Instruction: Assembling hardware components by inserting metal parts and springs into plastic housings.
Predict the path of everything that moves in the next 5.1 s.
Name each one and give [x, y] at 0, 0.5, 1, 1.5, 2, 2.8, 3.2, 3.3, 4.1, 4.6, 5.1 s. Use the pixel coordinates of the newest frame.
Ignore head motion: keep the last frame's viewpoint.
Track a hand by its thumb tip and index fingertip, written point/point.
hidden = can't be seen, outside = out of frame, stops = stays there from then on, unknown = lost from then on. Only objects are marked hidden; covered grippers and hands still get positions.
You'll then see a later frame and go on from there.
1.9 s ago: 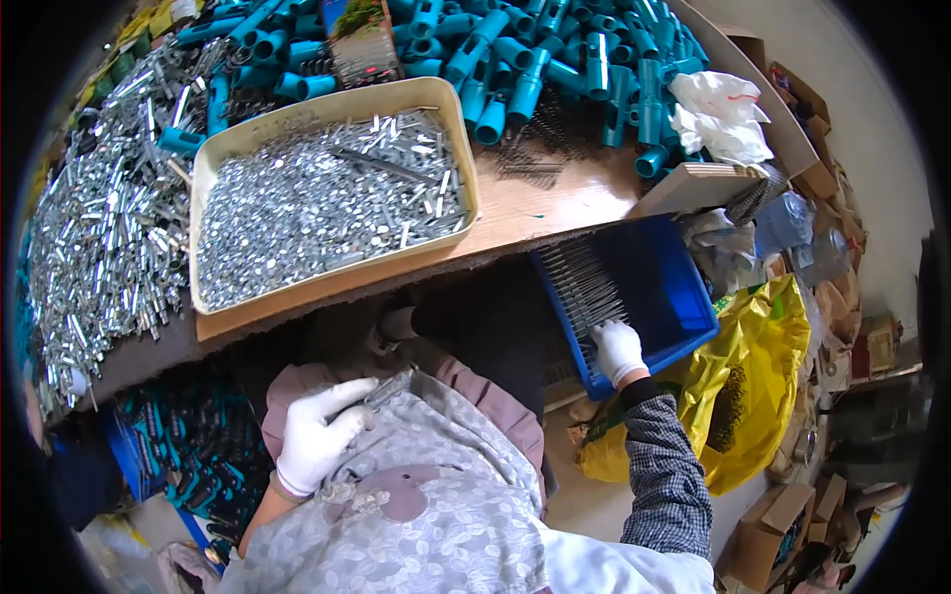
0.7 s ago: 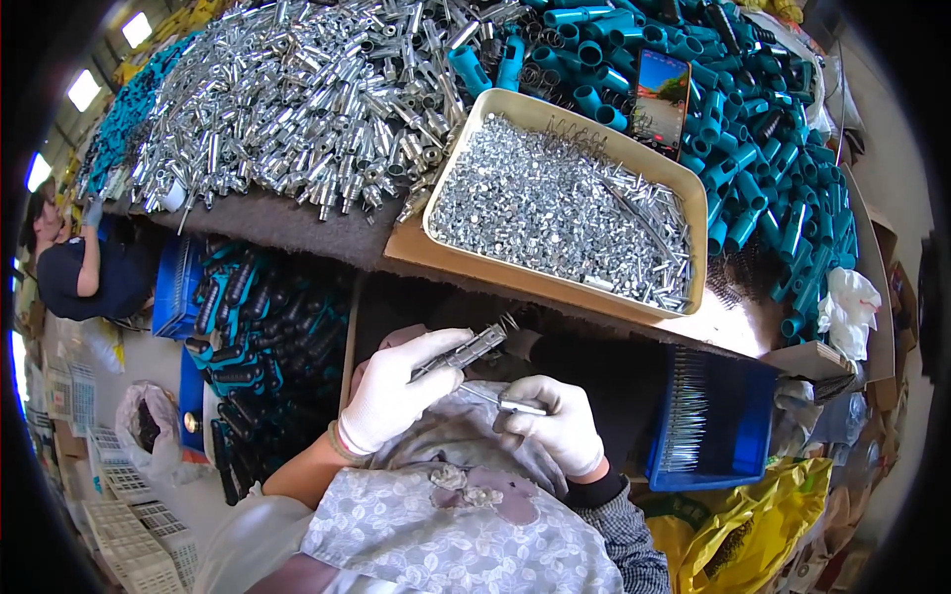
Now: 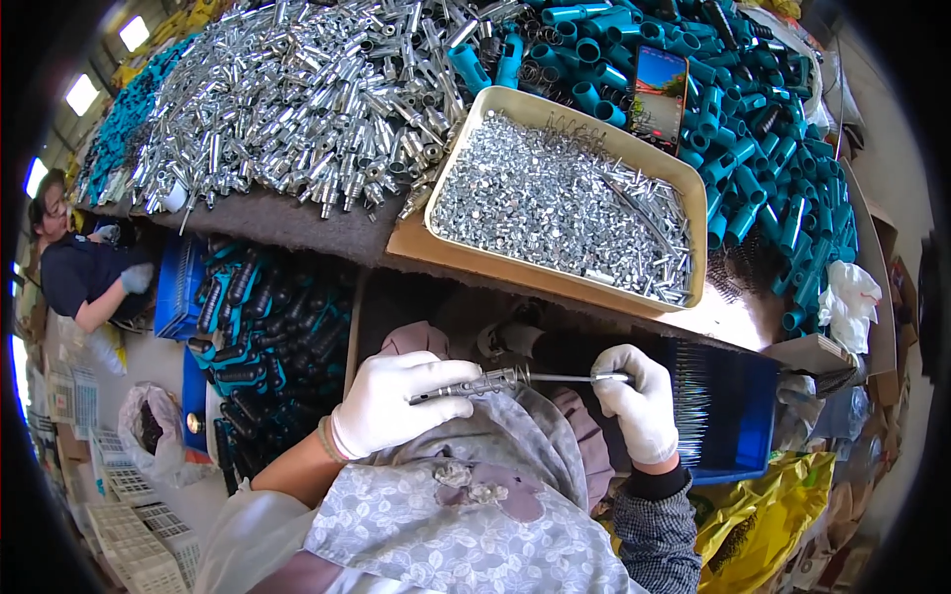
steel cylinder assembly: [473, 386] [470, 386] [476, 392] [476, 396] [484, 406] [488, 378] [486, 380] [481, 376] [478, 372] [490, 373] [482, 415]
thin steel rod with thick head: [580, 379] [595, 375] [557, 387] [554, 389] [551, 398] hidden hidden hidden hidden hidden hidden
teal slotted tube housing: hidden hidden hidden hidden hidden hidden hidden hidden [786, 245] [705, 338] [553, 419]
left hand: [466, 407]/[470, 370] [463, 404]/[465, 373] [474, 412]/[478, 380] [473, 418]/[479, 385] [483, 429]/[489, 394] [482, 398]/[486, 363] [477, 399]/[481, 367] [472, 398]/[476, 365] [471, 395]/[471, 360] [487, 393]/[493, 358] [481, 435]/[496, 398]
right hand: [600, 383]/[596, 377] [617, 376]/[615, 372] [559, 396]/[558, 385] [558, 399]/[557, 385] [534, 412]/[543, 390] [538, 412]/[532, 376] [621, 360]/[612, 337] [697, 307]/[693, 292] [805, 244]/[811, 240] [680, 368]/[684, 338] [556, 446]/[550, 396]

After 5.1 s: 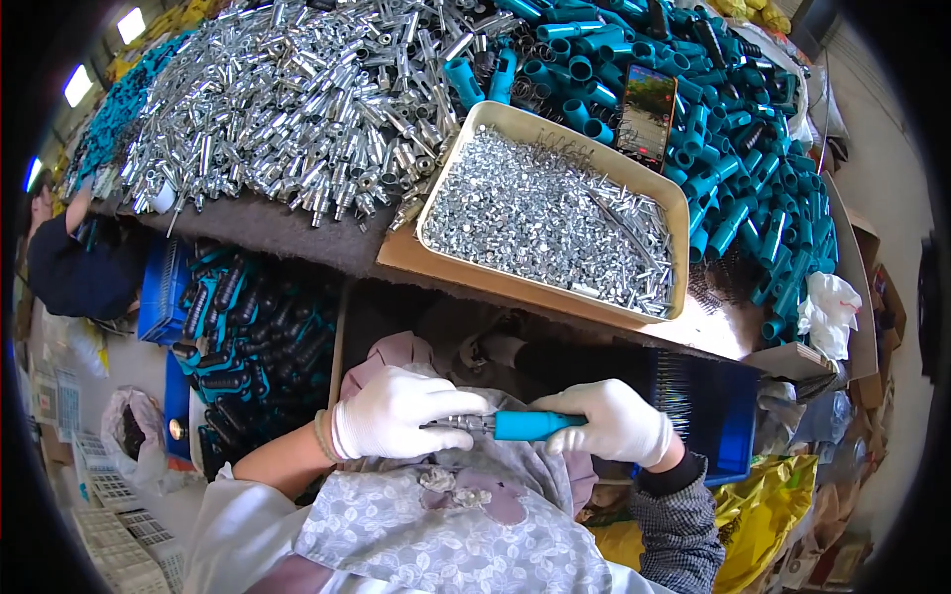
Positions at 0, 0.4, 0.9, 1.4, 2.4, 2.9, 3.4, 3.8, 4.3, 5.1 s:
steel cylinder assembly: [470, 423] [449, 442] [513, 418] [498, 399] [503, 392] [505, 388] [500, 386] [499, 385] hidden hidden
teal slotted tube housing: [538, 426] [497, 440] [510, 419] [496, 400] [484, 419] [502, 387] [497, 388] [496, 387] [503, 399] [490, 410]
small steel pin: hidden hidden hidden hidden hidden hidden [613, 258] [628, 258] [520, 365] [513, 393]
left hand: [469, 443]/[483, 406] [473, 476]/[495, 421] [500, 448]/[516, 401] [486, 429]/[491, 388] [487, 441]/[494, 400] [466, 409]/[489, 367] [482, 416]/[493, 365] [478, 415]/[491, 365] [469, 420]/[492, 375] [477, 421]/[510, 362]
right hand: [542, 452]/[535, 404] [506, 454]/[497, 411] [620, 308]/[616, 301] [582, 343]/[581, 336] [502, 423]/[510, 406] [588, 259]/[594, 252] [607, 255]/[614, 250] [628, 255]/[627, 247] [523, 373]/[523, 355] [501, 391]/[510, 390]

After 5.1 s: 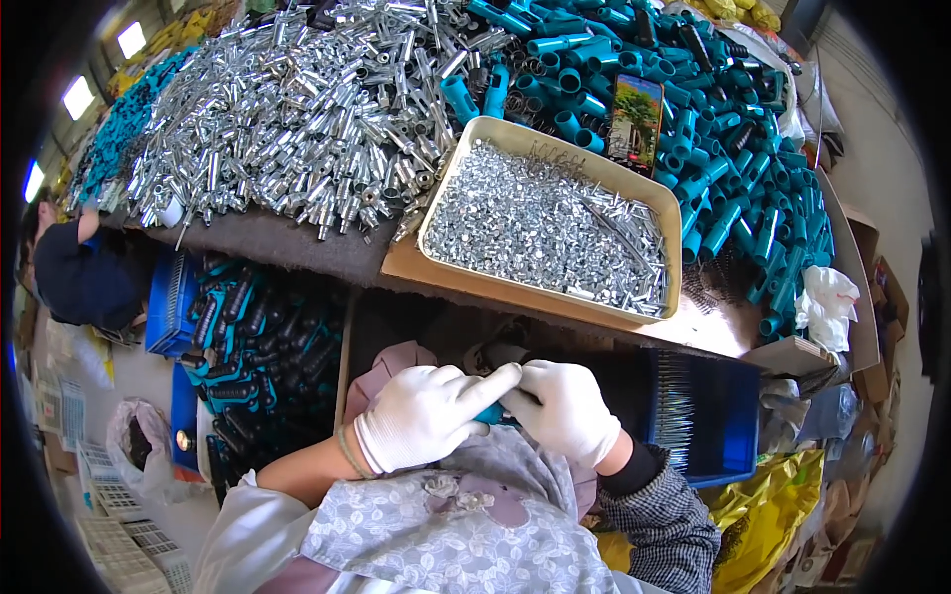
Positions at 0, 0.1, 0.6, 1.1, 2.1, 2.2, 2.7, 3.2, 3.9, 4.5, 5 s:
steel cylinder assembly: hidden hidden hidden hidden hidden hidden [455, 399] [368, 377] [394, 404] [468, 455] [454, 452]
teal slotted tube housing: [492, 413] [485, 415] [496, 415] [491, 399] [484, 346] [483, 346] [479, 348] [387, 288] [434, 326] [520, 397] [505, 410]
small steel pin: [514, 396] [513, 400] [510, 415] [511, 399] [492, 341] [492, 340] hidden hidden hidden hidden hidden
black grip sleeve: hidden hidden hidden hidden hidden hidden hidden hidden [511, 240] [615, 334] [547, 367]
left hand: [480, 424]/[510, 365] [475, 423]/[506, 363] [485, 434]/[503, 366] [487, 424]/[495, 371] [473, 382]/[469, 337] [473, 384]/[468, 338] [458, 383]/[476, 347] [364, 325]/[396, 291] [411, 349]/[437, 324] [491, 417]/[503, 388] [500, 405]/[519, 397]
right hand: [502, 394]/[511, 393] [498, 412]/[508, 397] [507, 432]/[509, 396] [521, 403]/[520, 382] [493, 366]/[511, 356] [493, 366]/[511, 357] [474, 365]/[487, 330] [401, 247]/[412, 228] [541, 210]/[543, 184] [626, 343]/[617, 296] [569, 368]/[565, 325]

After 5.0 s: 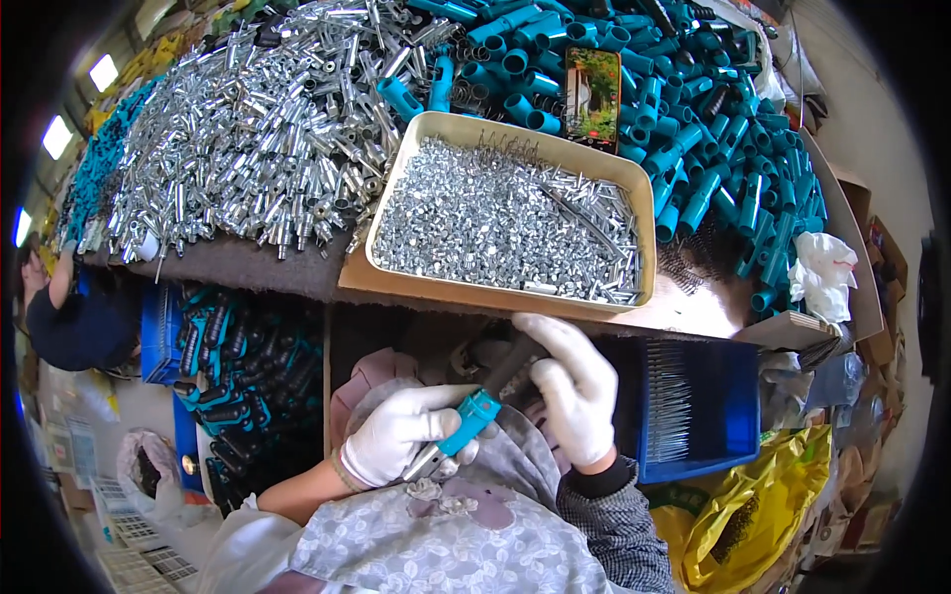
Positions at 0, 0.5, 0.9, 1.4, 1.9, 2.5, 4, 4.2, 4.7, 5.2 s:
teal slotted tube housing: [473, 417] [486, 403] [490, 400] [487, 392] [475, 376] [484, 383] [449, 380] [424, 392] [415, 428] [416, 438]
black grip sleeve: [511, 370] [486, 403] [491, 399] [491, 390] [481, 372] [500, 380] [457, 377] [432, 388] [429, 428] [429, 438]
dark coil spring: hidden hidden [673, 273] [681, 265] [673, 271] hidden [516, 346] [489, 363] hidden hidden
teal pistol-grip handle: hidden hidden hidden hidden hidden hidden [603, 299] [567, 371] [508, 431] [506, 429]
left hand: [462, 414]/[489, 401] [479, 430]/[483, 409] [489, 426]/[483, 410] [490, 420]/[479, 386] [479, 405]/[470, 363] [491, 414]/[488, 359] [461, 423]/[446, 358] [436, 428]/[422, 369] [410, 462]/[425, 418] [410, 474]/[425, 429]
right hand: [535, 369]/[527, 324] [622, 339]/[622, 315] [678, 285]/[687, 275] [683, 274]/[689, 263] [672, 271]/[675, 265] [520, 343]/[519, 333] [616, 317]/[611, 268] [577, 380]/[558, 341] [522, 432]/[493, 410] [496, 460]/[480, 408]

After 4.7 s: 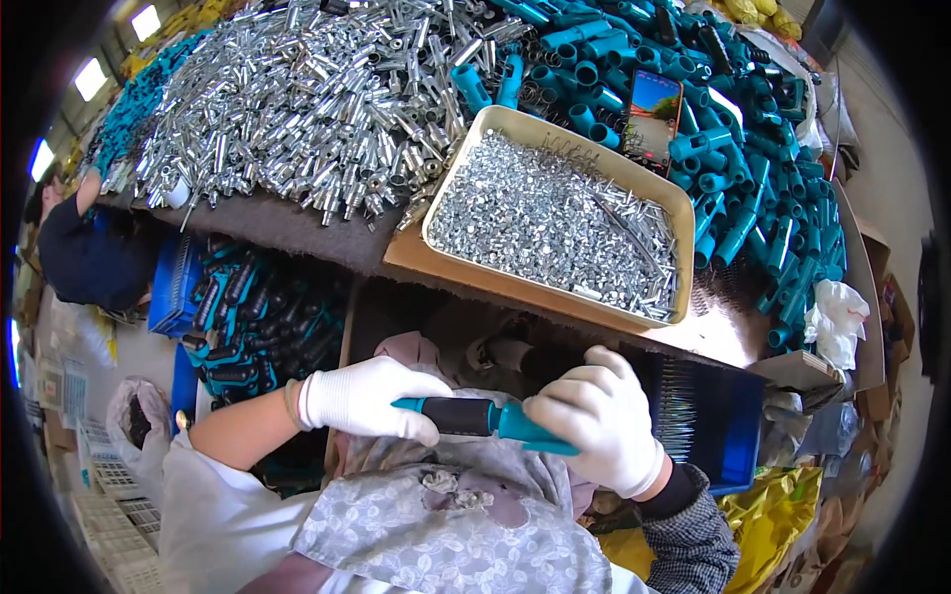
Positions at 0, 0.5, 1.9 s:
teal pistol-grip handle: [538, 428] [536, 425] [483, 415]
left hand: [434, 447]/[454, 406] [434, 459]/[452, 417] [433, 428]/[435, 400]
right hand: [548, 431]/[528, 405] [523, 455]/[512, 402] [528, 385]/[519, 367]

